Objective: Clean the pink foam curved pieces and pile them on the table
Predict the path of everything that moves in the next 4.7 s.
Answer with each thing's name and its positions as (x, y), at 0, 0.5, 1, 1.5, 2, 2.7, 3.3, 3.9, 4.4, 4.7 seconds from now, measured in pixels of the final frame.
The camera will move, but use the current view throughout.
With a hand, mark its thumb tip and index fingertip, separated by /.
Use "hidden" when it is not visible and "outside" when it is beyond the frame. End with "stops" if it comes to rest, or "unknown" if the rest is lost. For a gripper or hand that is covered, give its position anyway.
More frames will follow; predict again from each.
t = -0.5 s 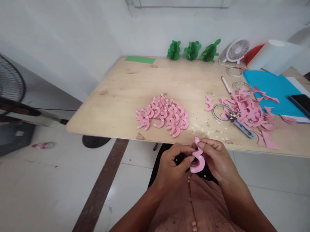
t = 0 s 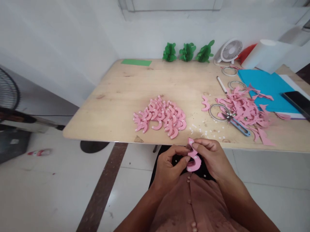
pink foam curved piece: (194, 155) (191, 152) (189, 148) (187, 148) (188, 149) (187, 154) (186, 153) (186, 152) (187, 148) (188, 148)
left hand: (188, 157)/(190, 155) (186, 153)/(185, 151) (183, 150)/(183, 148) (184, 150)/(183, 149) (184, 149)/(183, 149) (188, 144)/(186, 150) (185, 140)/(183, 148) (182, 136)/(183, 141) (186, 146)/(184, 144) (186, 147)/(182, 140)
right hand: (191, 145)/(189, 149) (191, 143)/(185, 143) (191, 152)/(187, 149) (191, 152)/(186, 153) (191, 152)/(189, 154) (188, 155)/(187, 162) (189, 155)/(187, 160) (188, 152)/(186, 157) (190, 149)/(185, 150) (190, 148)/(187, 153)

